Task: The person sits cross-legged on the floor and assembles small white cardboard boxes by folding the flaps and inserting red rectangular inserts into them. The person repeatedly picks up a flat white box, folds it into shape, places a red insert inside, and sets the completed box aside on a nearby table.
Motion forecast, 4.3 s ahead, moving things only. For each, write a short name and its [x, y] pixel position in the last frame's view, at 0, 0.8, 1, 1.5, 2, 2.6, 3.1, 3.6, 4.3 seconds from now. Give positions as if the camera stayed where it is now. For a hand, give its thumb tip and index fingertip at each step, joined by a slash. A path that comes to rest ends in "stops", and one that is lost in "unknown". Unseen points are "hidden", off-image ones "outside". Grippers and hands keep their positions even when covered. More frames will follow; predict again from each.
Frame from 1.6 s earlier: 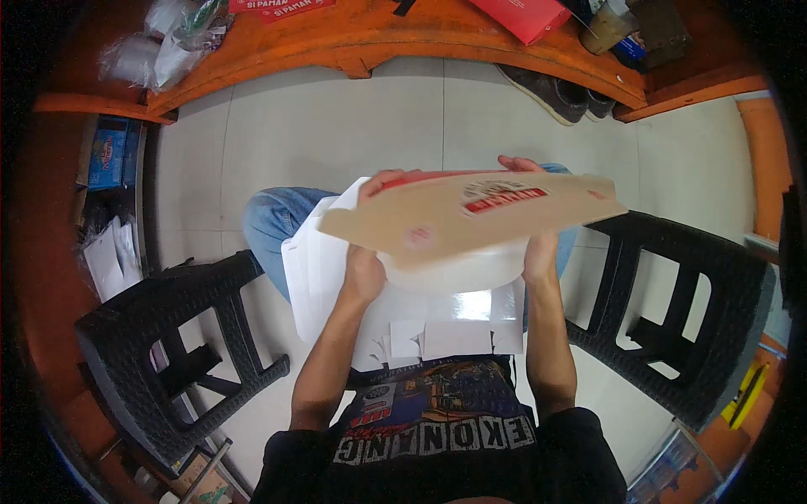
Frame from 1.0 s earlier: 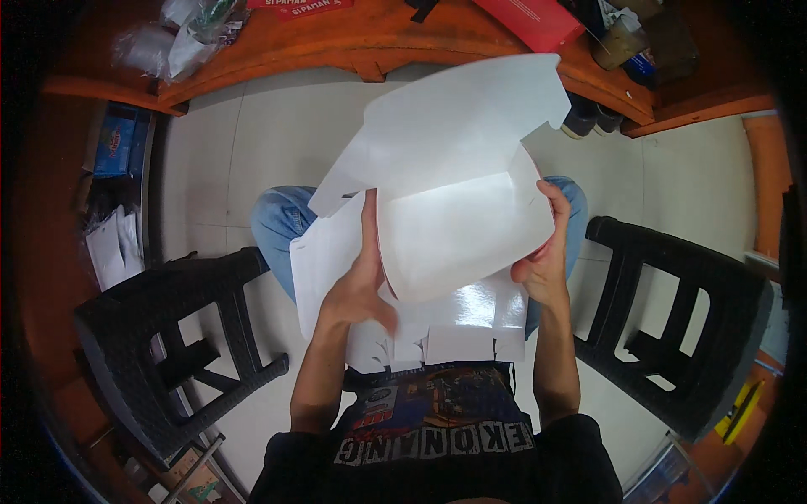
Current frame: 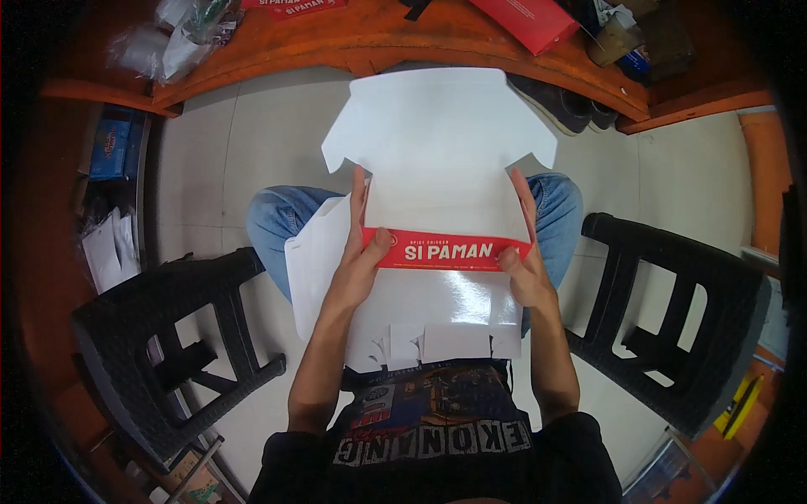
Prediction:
red and white cardboard food box: [444, 195] [446, 174] [422, 157] hidden hidden hidden hidden hidden hidden
red and white cardboard food box: [429, 309] [429, 309] [429, 309] [429, 309] [423, 266] [411, 263] [390, 203] [391, 247] [405, 233]
left hand: [407, 241]/[357, 177] [361, 245]/[352, 163] [324, 244]/[321, 152] [406, 252]/[405, 203] [469, 355]/[474, 327] [473, 330]/[471, 321] [449, 307]/[433, 272] [426, 330]/[358, 288] [388, 313]/[321, 275]
right hand: [496, 249]/[513, 177] [493, 254]/[524, 163] [483, 235]/[509, 140] unknown

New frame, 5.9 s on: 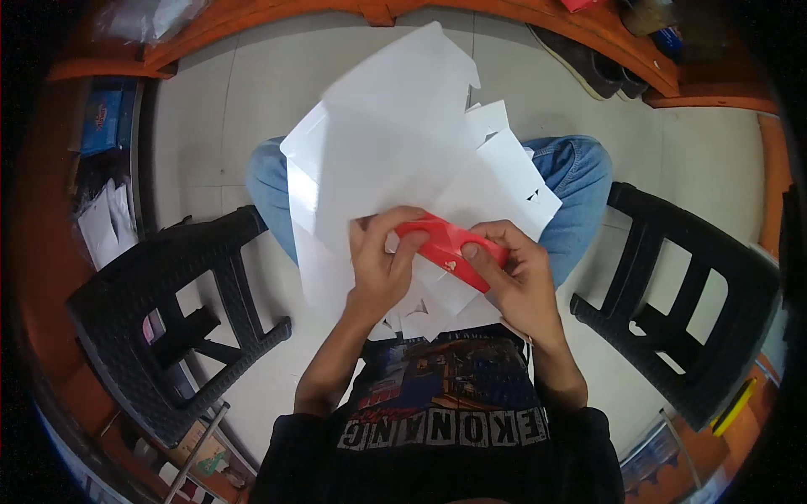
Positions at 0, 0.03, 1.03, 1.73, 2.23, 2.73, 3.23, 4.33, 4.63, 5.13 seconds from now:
red and white cardboard food box: [422, 176] [423, 173] [446, 153] [501, 182] [600, 266] [509, 156] [523, 170] [532, 156] [528, 157] [526, 133]
left hand: [416, 235]/[409, 216] [413, 229]/[405, 211] [426, 200]/[419, 197] [480, 242]/[488, 232] [532, 305]/[504, 192] [445, 231]/[435, 176] [462, 226]/[459, 209] [491, 218]/[478, 202] [495, 226]/[490, 209] [511, 223]/[493, 162]
right hand: [466, 252]/[467, 239] [465, 250]/[466, 237] [509, 294]/[534, 236] [486, 252]/[489, 200] [648, 326]/[635, 240] [495, 243]/[478, 219] [495, 226]/[486, 215] [531, 194]/[542, 161] [534, 183]/[530, 173] [506, 225]/[537, 187]

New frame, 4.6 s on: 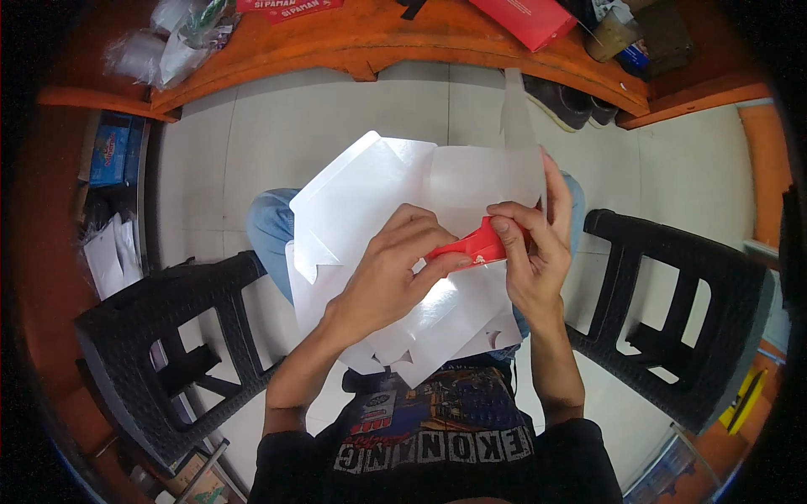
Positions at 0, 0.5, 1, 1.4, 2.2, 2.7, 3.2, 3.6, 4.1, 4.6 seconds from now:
red and white cardboard food box: [489, 199] [487, 177] hidden hidden hidden hidden hidden hidden hidden hidden
red and white cardboard food box: [391, 233] [391, 233] [411, 243] [427, 247] [407, 200] [428, 216] [414, 217] [406, 215] [382, 216] [412, 193]
left hand: [463, 264]/[458, 249] [474, 260]/[451, 207] [448, 348]/[453, 314] [454, 358]/[456, 349] [373, 269]/[341, 213] [389, 243]/[373, 235] [419, 261]/[416, 253] [448, 268]/[440, 259] [427, 288]/[440, 273] [397, 240]/[395, 205]
right hand: [497, 222]/[492, 213] [478, 262]/[503, 225] unknown

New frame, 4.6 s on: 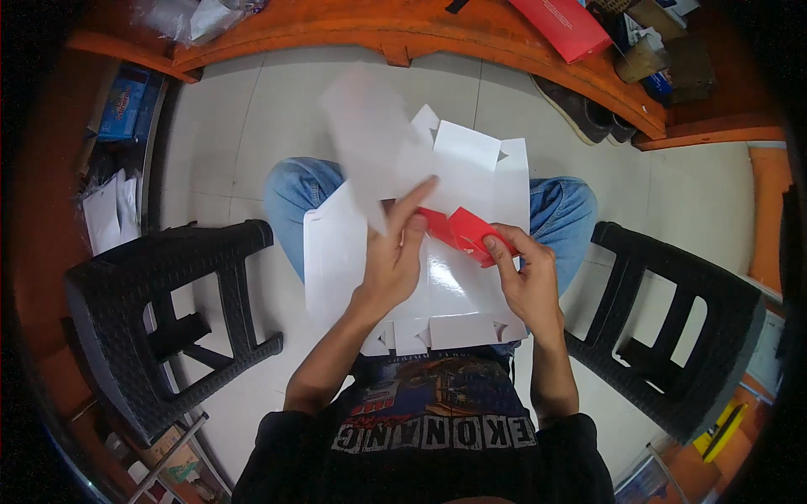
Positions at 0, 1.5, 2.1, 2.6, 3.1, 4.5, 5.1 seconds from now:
red and white cardboard food box: [441, 176] [522, 191] [475, 186] [481, 184] [486, 180] [427, 170] [412, 172]
left hand: [421, 221]/[422, 186] [449, 241]/[424, 193] [415, 254]/[421, 200] [447, 237]/[449, 231] [443, 229]/[441, 218] [427, 258]/[421, 239] [422, 251]/[417, 234]
right hand: [489, 241]/[486, 231] [455, 275]/[483, 158] [474, 235]/[465, 223] [464, 239]/[457, 228] [481, 244]/[469, 175] [457, 213]/[452, 199] [444, 227]/[440, 209]

